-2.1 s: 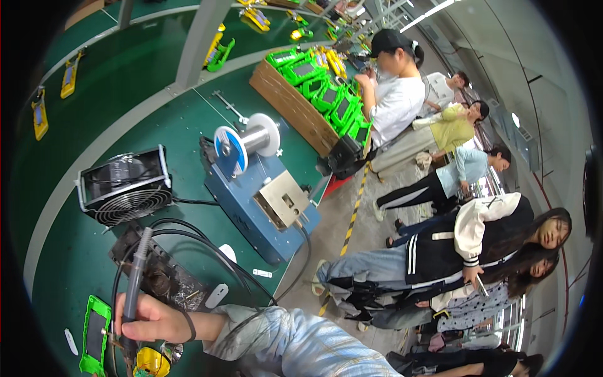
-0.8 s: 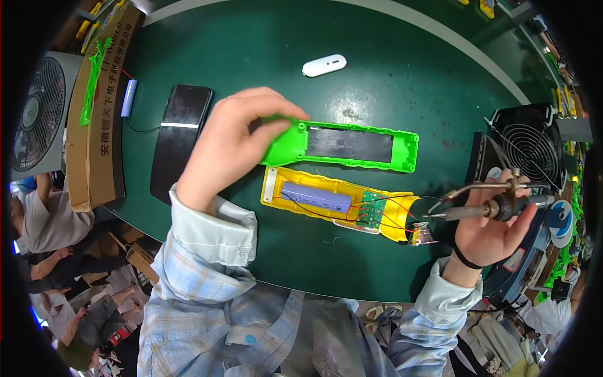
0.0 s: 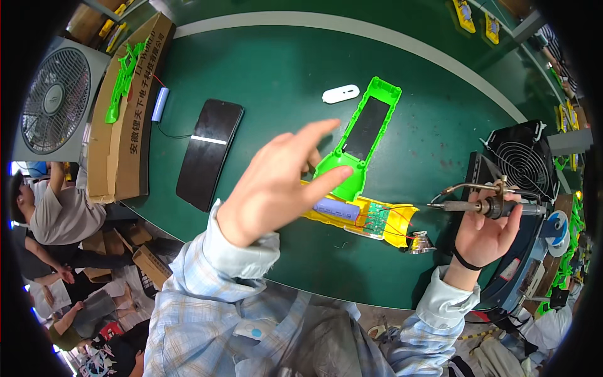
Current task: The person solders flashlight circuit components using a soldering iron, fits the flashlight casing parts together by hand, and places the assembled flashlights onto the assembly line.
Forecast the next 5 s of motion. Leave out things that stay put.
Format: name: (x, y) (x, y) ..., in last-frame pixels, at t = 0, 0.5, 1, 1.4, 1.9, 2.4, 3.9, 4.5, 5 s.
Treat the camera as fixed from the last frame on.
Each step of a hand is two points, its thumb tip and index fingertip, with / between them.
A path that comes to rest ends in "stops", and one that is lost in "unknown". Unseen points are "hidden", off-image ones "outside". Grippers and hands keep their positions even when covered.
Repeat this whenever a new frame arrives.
soldering iron with solder feed tube: (492, 206) (495, 203) (495, 209) (498, 217) (495, 218) (492, 218) (450, 218) (443, 211) (443, 212)
green flashlight casing half with solar panel: (361, 139) (361, 131) (381, 156) (367, 146) (367, 150) (358, 184) (349, 192) stops
left hand: (324, 163)/(330, 119) (354, 96)/(384, 97) (380, 160)/(382, 142) (395, 217)/(395, 199) (376, 194)/(373, 187) (361, 209)/(363, 202) (343, 212)/(349, 202) (346, 208)/(353, 203) (340, 209)/(346, 204)
right hand: (520, 212)/(506, 198) (520, 206)/(509, 192) (525, 214)/(513, 200) (528, 218)/(514, 206) (525, 219)/(510, 207) (524, 219)/(507, 204) (472, 217)/(466, 211) (466, 211)/(459, 204) (463, 210)/(460, 207)

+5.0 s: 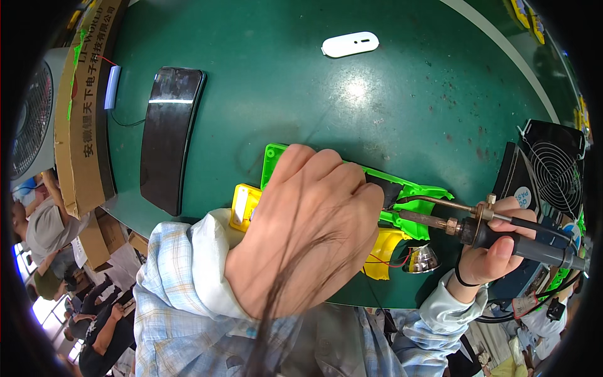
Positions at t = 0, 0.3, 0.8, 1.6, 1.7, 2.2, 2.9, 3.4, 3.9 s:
soldering iron with solder feed tube: (478, 234) (477, 237) (478, 238) (495, 245) (495, 244) (501, 246) (509, 238) (526, 186) (486, 183)
left hand: (346, 216)/(354, 210) (349, 216)/(358, 209) (350, 216)/(359, 210) (347, 212)/(359, 206) (350, 212)/(360, 208) (358, 209)/(369, 205) (319, 246)/(321, 246) (259, 202)/(267, 196) (265, 200)/(268, 187)
right hand: (506, 245)/(496, 227) (507, 254)/(494, 229) (508, 255)/(496, 233) (529, 268)/(513, 240) (528, 267)/(512, 239) (532, 265)/(514, 238) (535, 254)/(522, 235) (566, 223)/(546, 184) (532, 195)/(510, 173)

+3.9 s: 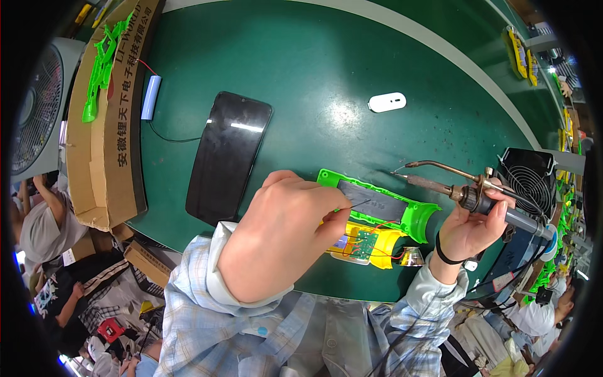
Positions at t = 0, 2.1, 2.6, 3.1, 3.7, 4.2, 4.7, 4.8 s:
soldering iron with solder feed tube: (474, 199) (410, 204) (410, 205) (410, 205) (409, 205) (413, 207) (406, 207) (404, 210)
left hand: (337, 216)/(337, 207) (299, 205)/(299, 199) (300, 204)/(300, 200) (301, 202)/(301, 198) (303, 202)/(301, 199) (304, 204)/(301, 198) stops
right hand: (504, 204)/(489, 191) (434, 213)/(426, 194) (438, 209)/(431, 190) (435, 211)/(428, 192) (432, 210)/(429, 191) (441, 217)/(433, 198) (432, 216)/(426, 197) (426, 226)/(427, 202)

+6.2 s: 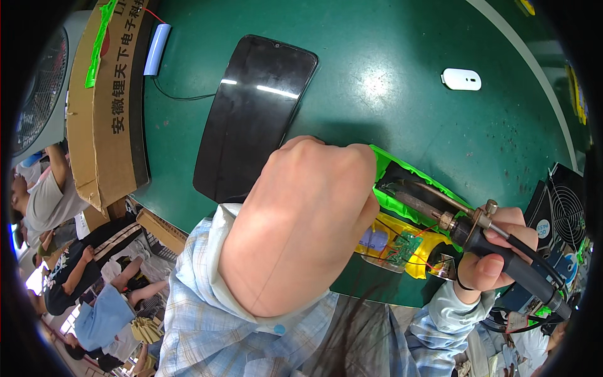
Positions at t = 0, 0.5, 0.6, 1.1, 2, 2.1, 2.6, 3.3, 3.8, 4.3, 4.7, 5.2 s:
soldering iron with solder feed tube: (470, 236) (512, 227) (520, 224) (547, 175) (566, 220) (575, 262) hidden hidden hidden hidden hidden hidden
green flashlight casing half with solar panel: (416, 191) (416, 191) (416, 191) (443, 208) (426, 226) (430, 228) (409, 238) (569, 163) hidden hidden (538, 36) (527, 22)
yellow flashlight casing half with battery, circuit board and reflector: (390, 243) (390, 243) (390, 243) (406, 265) (407, 295) (411, 295) (410, 305) outside hidden hidden hidden hidden
left hand: (360, 195)/(347, 192) (359, 190)/(342, 191) (361, 187)/(348, 182) (432, 196)/(445, 164) (382, 260)/(425, 223) (381, 262)/(425, 228) (379, 261)/(429, 240) (499, 318)/(549, 198) unknown
right hand: (475, 284)/(493, 231) (543, 254)/(527, 225) (550, 251)/(534, 221) (550, 171)/(545, 155) (576, 229)/(570, 205) unknown

